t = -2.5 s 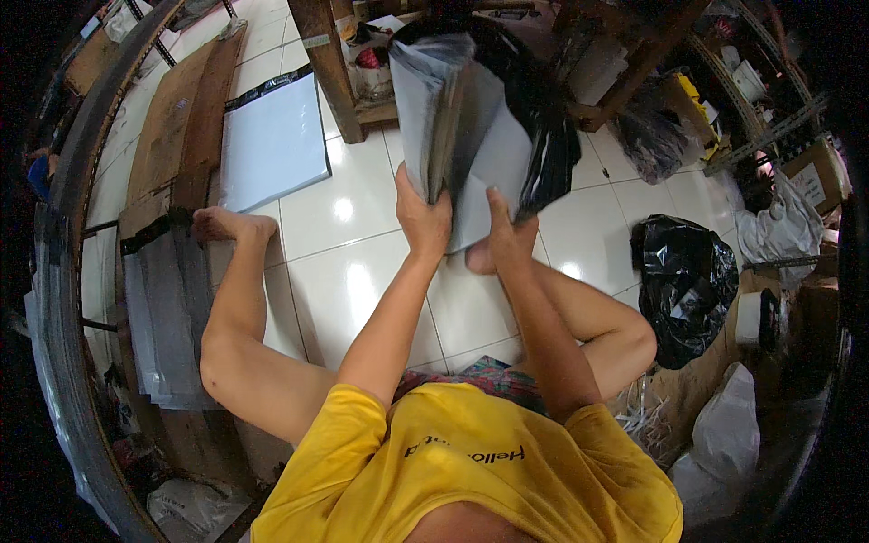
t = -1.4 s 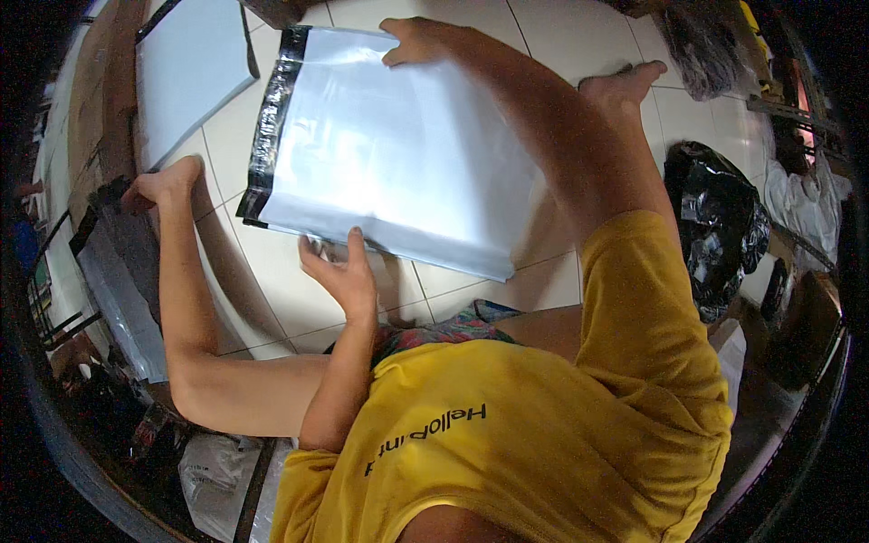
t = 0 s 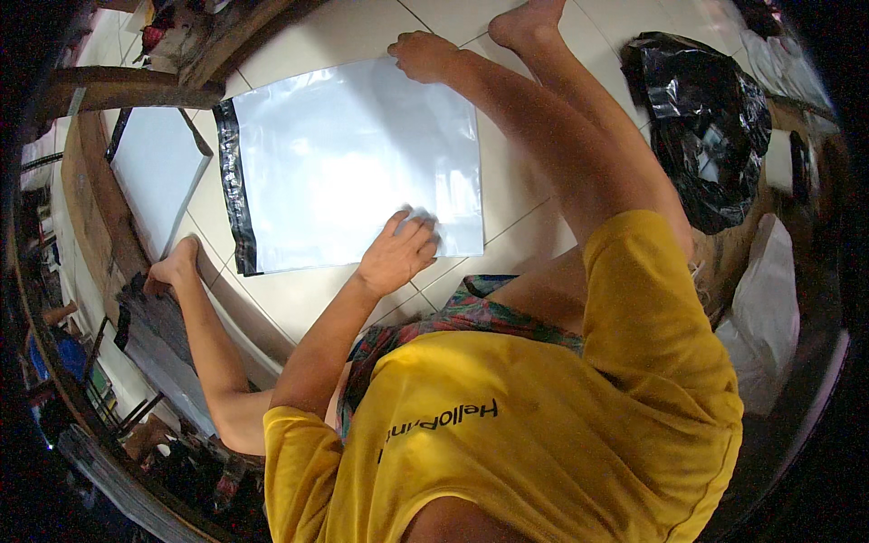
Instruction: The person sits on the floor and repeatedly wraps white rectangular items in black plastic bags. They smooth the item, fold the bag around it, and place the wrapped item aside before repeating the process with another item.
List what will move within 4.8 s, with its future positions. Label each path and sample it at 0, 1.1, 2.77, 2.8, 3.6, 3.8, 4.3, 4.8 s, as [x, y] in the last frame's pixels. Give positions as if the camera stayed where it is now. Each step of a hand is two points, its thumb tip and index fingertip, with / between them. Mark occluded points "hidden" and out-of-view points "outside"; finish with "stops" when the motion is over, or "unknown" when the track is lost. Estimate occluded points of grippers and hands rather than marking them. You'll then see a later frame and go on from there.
left hand: [432, 259]/[431, 242] [230, 189]/[217, 190] [327, 221]/[296, 197] [333, 220]/[303, 196] [492, 259]/[487, 207] [495, 254]/[488, 202] [436, 104]/[419, 70] [299, 99]/[283, 79]
right hand: [401, 66]/[400, 54] [466, 162]/[479, 151] [447, 222]/[456, 180] [448, 220]/[455, 179] [441, 88]/[434, 49] [442, 79]/[435, 41] [425, 120]/[432, 71] [430, 115]/[433, 69]

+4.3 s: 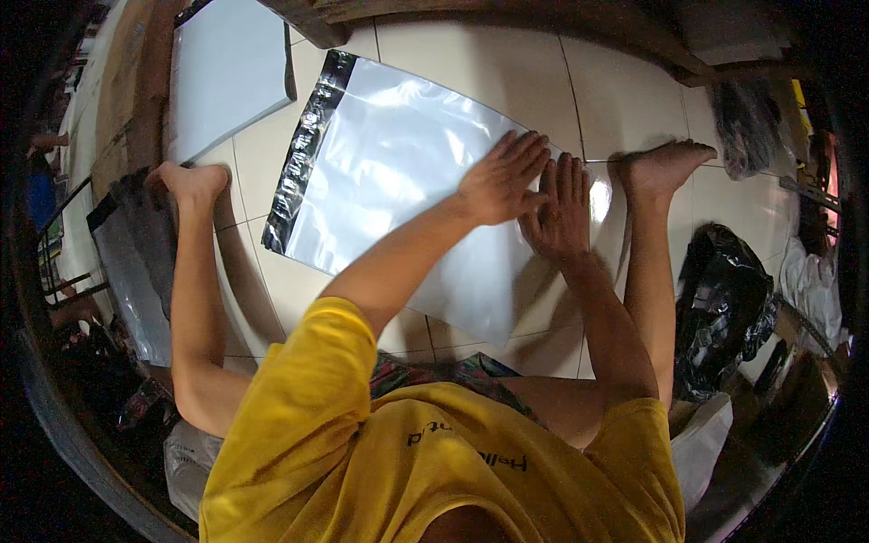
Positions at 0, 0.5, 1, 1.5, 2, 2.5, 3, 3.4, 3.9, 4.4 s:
stack of white plastic mailer bags with black flaps: [407, 187] [407, 187] [419, 195] [422, 196] [422, 195] [415, 202] [423, 197] [424, 199] [423, 196] [419, 204]
left hand: [542, 195]/[548, 155] [421, 102]/[418, 70] [401, 291]/[404, 278] [377, 274]/[376, 262] [376, 274]/[379, 267] [345, 262]/[347, 261] [354, 255]/[355, 253] [351, 265]/[352, 261] [316, 247]/[317, 246] [332, 259]/[328, 247]
right hand: [523, 201]/[556, 161] [530, 199]/[559, 162] [449, 309]/[454, 290] [442, 68]/[452, 55] [435, 57]/[433, 51] [426, 64]/[417, 56] [438, 71]/[443, 58] [432, 61]/[432, 53] [420, 49]/[420, 43] [404, 61]/[409, 42]

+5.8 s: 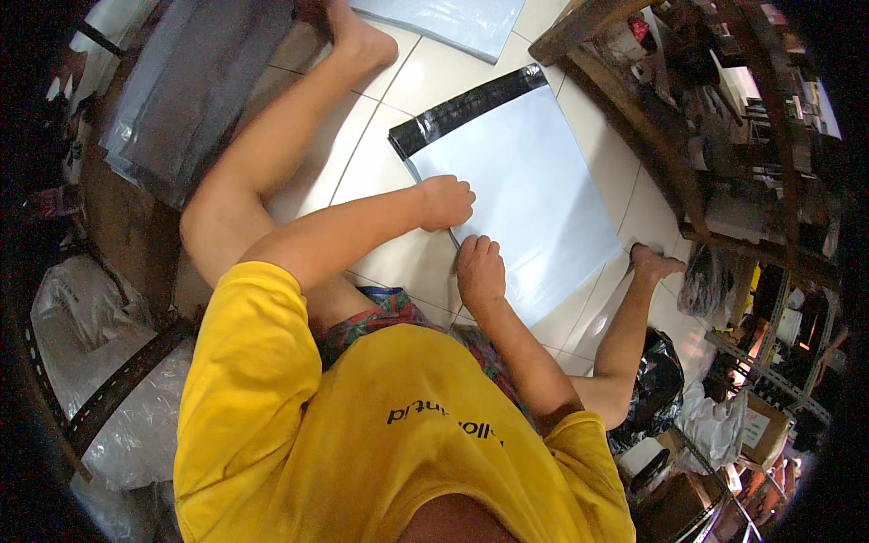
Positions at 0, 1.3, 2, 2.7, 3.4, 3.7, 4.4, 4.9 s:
stack of white plastic mailer bags with black flaps: [513, 187] [524, 186] [518, 196] [534, 195] [524, 201] [519, 198] [510, 232] [625, 120]
left hand: [444, 216]/[446, 212] [458, 197]/[458, 195] [424, 149]/[434, 133] [440, 182]/[446, 162] [479, 197]/[481, 183] [495, 215]/[509, 201] [531, 212]/[512, 206] [589, 263]/[565, 141]
right hand: [468, 259]/[471, 248] [521, 310]/[527, 299] [565, 300]/[565, 297] [543, 305]/[561, 285] [543, 294]/[564, 265] [526, 266]/[545, 234] [532, 244]/[504, 246] [535, 263]/[583, 188]

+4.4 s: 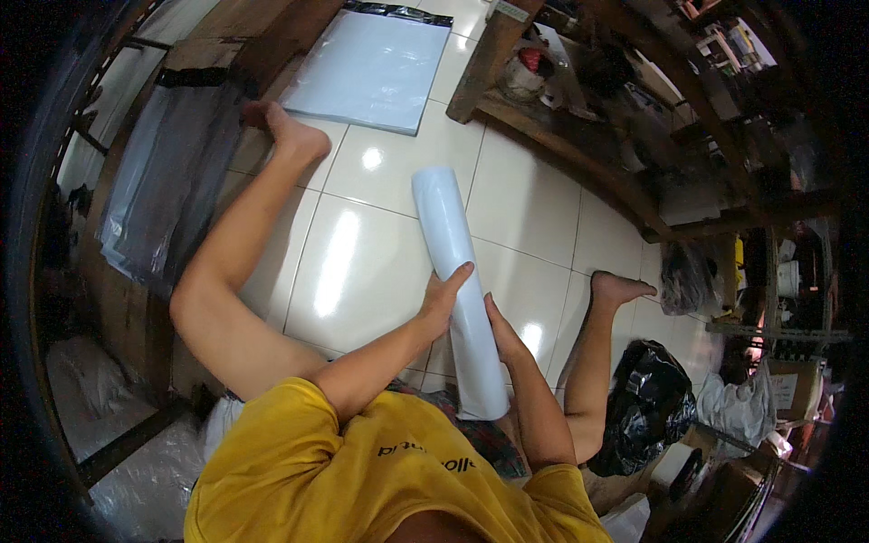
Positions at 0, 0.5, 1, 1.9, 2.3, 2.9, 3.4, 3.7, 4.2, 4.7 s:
stack of white plastic mailer bags with black flaps: [459, 288] [517, 154] [546, 227] [567, 254] [568, 267] [556, 272] [554, 268] [557, 269] [567, 268] [557, 267]
left hand: [469, 265]/[459, 264] [512, 296]/[464, 193] [467, 303]/[461, 244] [473, 290]/[470, 249] [479, 296]/[476, 252] [481, 303]/[464, 247] [476, 296]/[473, 245] [480, 300]/[470, 248] [479, 302]/[472, 243] [478, 294]/[480, 252]
right hand: [480, 294]/[460, 302] [466, 309]/[500, 229] [491, 267]/[518, 236] [482, 288]/[538, 249] [496, 311]/[537, 261] [633, 164]/[639, 88] [666, 141]/[648, 96] [650, 153]/[649, 99] [673, 148]/[661, 91] [658, 141]/[630, 99]

